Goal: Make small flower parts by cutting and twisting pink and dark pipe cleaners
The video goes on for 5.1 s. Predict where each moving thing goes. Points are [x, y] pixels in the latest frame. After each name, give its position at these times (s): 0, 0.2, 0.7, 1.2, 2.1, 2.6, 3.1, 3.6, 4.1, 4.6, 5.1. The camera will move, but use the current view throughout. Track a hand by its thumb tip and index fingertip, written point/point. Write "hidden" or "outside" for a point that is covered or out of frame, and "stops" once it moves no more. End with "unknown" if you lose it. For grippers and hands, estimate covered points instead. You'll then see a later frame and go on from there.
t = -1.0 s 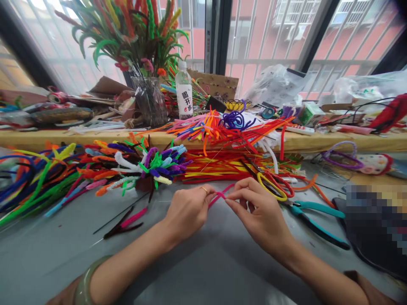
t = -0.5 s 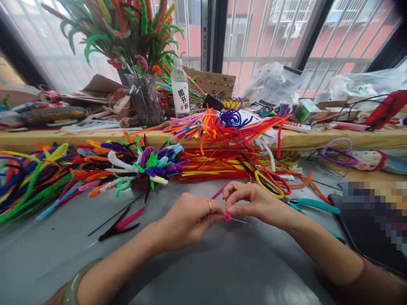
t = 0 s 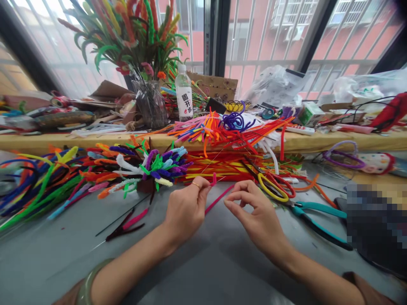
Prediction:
pink pipe cleaner: [216, 197] [218, 194] [225, 193] [225, 197] [224, 194] [224, 195] [224, 195] [221, 194] [230, 196] stops
thin silver wire: [205, 215] [191, 213] [159, 206] [156, 206] [152, 211] [162, 205] [169, 200] [167, 200] [168, 197] [170, 193] [169, 199]
left hand: [209, 189]/[210, 190] [211, 195]/[216, 192] [214, 201]/[220, 199] [218, 207]/[222, 201] [214, 203]/[219, 197] [217, 199]/[221, 204] [215, 207]/[215, 209] [216, 193]/[215, 193] [221, 200]/[228, 203] [221, 204]/[225, 201] [223, 199]/[223, 203]
right hand: [229, 198]/[227, 202] [234, 188]/[230, 191] [233, 189]/[231, 200] [229, 199]/[233, 212] [227, 196]/[227, 206] [225, 204]/[225, 211] [229, 200]/[229, 201] [227, 192]/[226, 195] [237, 197]/[233, 197] [243, 182]/[236, 195] [241, 203]/[229, 201]

